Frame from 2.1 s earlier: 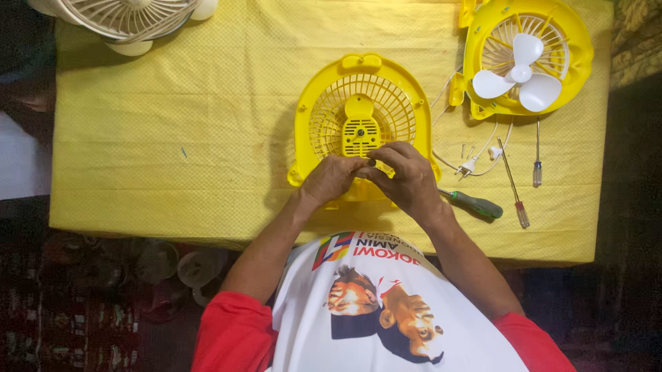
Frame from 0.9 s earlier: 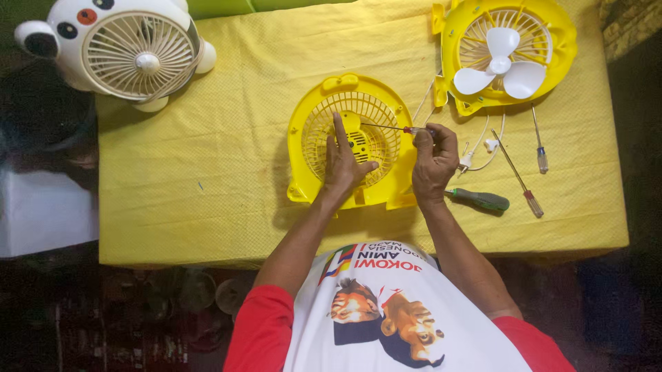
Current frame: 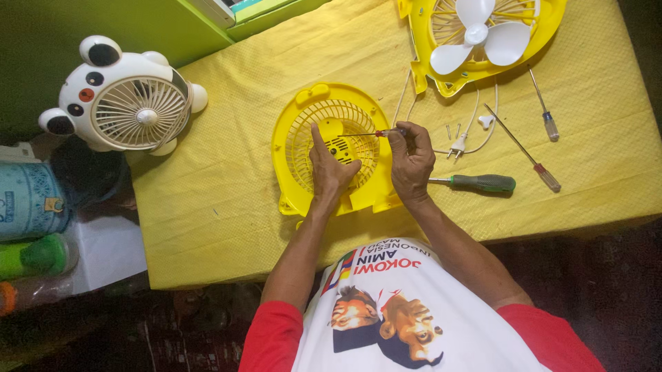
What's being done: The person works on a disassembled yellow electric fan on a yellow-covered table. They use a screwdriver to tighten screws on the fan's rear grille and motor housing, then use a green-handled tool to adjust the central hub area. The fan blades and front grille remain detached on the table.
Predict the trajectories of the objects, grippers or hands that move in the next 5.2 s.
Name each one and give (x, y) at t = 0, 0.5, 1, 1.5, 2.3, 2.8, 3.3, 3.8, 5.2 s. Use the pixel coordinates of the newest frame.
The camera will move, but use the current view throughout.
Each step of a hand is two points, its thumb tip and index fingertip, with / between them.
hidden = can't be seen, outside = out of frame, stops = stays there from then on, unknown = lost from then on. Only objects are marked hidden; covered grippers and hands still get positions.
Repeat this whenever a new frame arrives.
small screwdriver with red and clear handle: (375, 133) (378, 131) (357, 166) (351, 177) (335, 178) (324, 178) stops
left hand: (357, 162)/(310, 124) (355, 170)/(320, 133) (346, 186)/(324, 135) (335, 192)/(330, 132) (337, 189)/(326, 130) (333, 181)/(331, 135) (334, 180)/(336, 171) (341, 183)/(342, 179) (339, 183)/(341, 174)
right hand: (392, 135)/(398, 127) (394, 133)/(399, 124) (367, 165)/(366, 151) (359, 171)/(357, 162) (344, 179)/(338, 167) (333, 183)/(321, 168) (328, 180)/(314, 167) stops

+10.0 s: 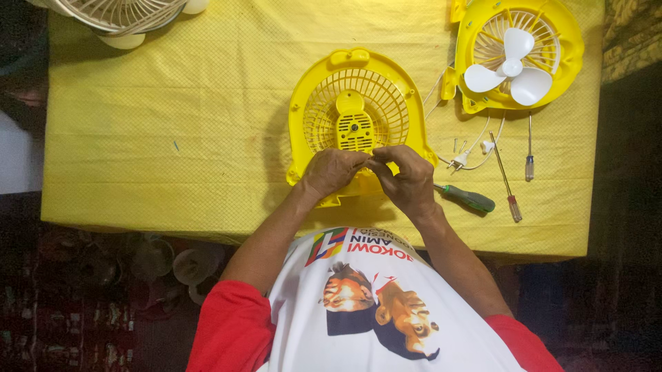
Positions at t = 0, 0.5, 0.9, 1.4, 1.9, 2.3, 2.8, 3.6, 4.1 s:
small screwdriver with red and clear handle: (371, 158) (376, 149) (369, 153) (363, 154) (359, 157) (360, 159) (383, 149) (391, 185) (391, 184)
left hand: (367, 163)/(366, 161) (365, 159)/(370, 150) (363, 163)/(364, 154) (359, 163)/(360, 156) (357, 162)/(357, 154) (360, 166)/(357, 162) (339, 143)/(348, 120) (329, 120)/(327, 121) (334, 110)/(345, 107)
right hand: (369, 162)/(378, 151) (375, 154)/(385, 143) (368, 158)/(375, 145) (364, 161)/(361, 143) (366, 164)/(355, 144) (352, 164)/(362, 153) (392, 147)/(393, 132) (379, 141)/(383, 124) (374, 138)/(375, 120)

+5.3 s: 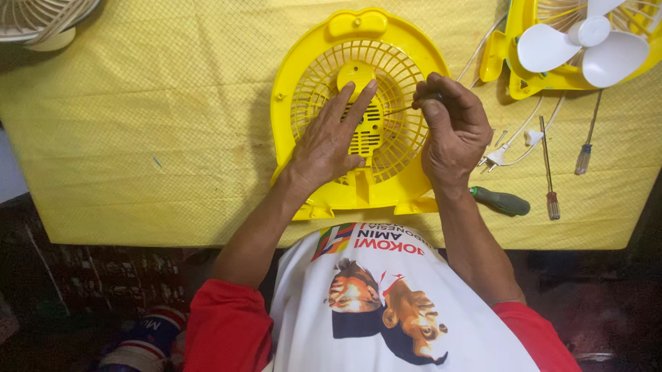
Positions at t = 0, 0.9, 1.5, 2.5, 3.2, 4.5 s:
small screwdriver with red and clear handle: (412, 106) (410, 117) (413, 128) (381, 162) (367, 164) (435, 170)
left hand: (361, 167)/(369, 85) (348, 159)/(380, 93) (350, 158)/(374, 92) (337, 156)/(355, 134) (355, 172)/(361, 161) (362, 162)/(366, 147)
right hand: (427, 104)/(441, 83) (422, 114)/(433, 91) (428, 128)/(436, 108) (386, 179)/(390, 160) (364, 179)/(369, 165) (456, 191)/(481, 179)

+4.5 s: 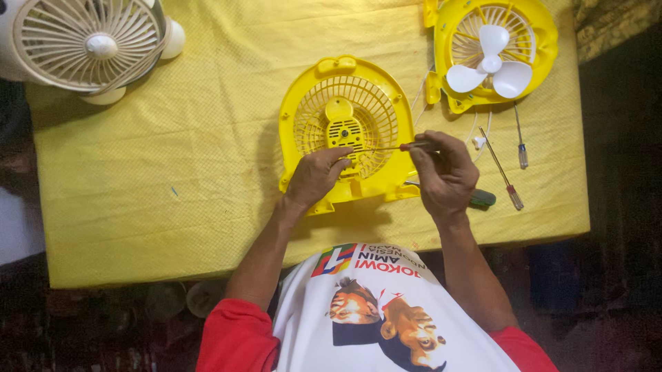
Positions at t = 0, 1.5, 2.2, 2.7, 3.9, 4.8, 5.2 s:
small screwdriver with red and clear handle: (399, 148) (474, 170) (464, 166) stops
small silver screw: hidden hidden hidden hidden (473, 140) (341, 140) (338, 136)
small silver screw: (458, 149) (458, 149) hidden hidden (484, 136) (398, 129) (385, 137)
left hand: (348, 163)/(349, 152) (473, 151)/(475, 137) (469, 143)/(466, 119) (468, 142)/(469, 119) (477, 143)/(474, 134) (339, 144)/(335, 139) (339, 142)/(334, 136)
right hand: (414, 152)/(426, 135) (496, 185)/(501, 178) (486, 140)/(487, 133) (487, 141)/(484, 138) (506, 137)/(505, 131) (400, 135)/(400, 127) (389, 142)/(390, 136)

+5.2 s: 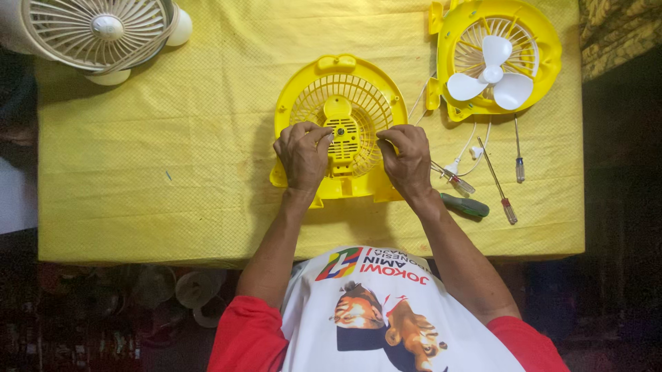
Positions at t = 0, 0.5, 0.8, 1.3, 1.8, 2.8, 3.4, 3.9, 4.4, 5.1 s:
small silver screw: (378, 138) (372, 141) (372, 141) (375, 142) (375, 143) hidden hidden hidden hidden (356, 138)
left hand: (332, 138)/(328, 131) (332, 137)/(331, 131) (335, 137)/(333, 131) (335, 140)/(333, 134) (332, 140)/(333, 133) (348, 167)/(334, 127) (343, 169)/(335, 130) (344, 167)/(336, 129) (342, 168)/(334, 128) (348, 138)/(334, 113)
right hand: (380, 141)/(381, 135) (376, 146)/(376, 141) (377, 146)/(377, 141) (378, 147)/(380, 143) (380, 147)/(381, 143) (376, 140)/(376, 141) (366, 141)/(370, 137) (367, 133)/(371, 135) (365, 133)/(367, 133) (361, 144)/(367, 138)

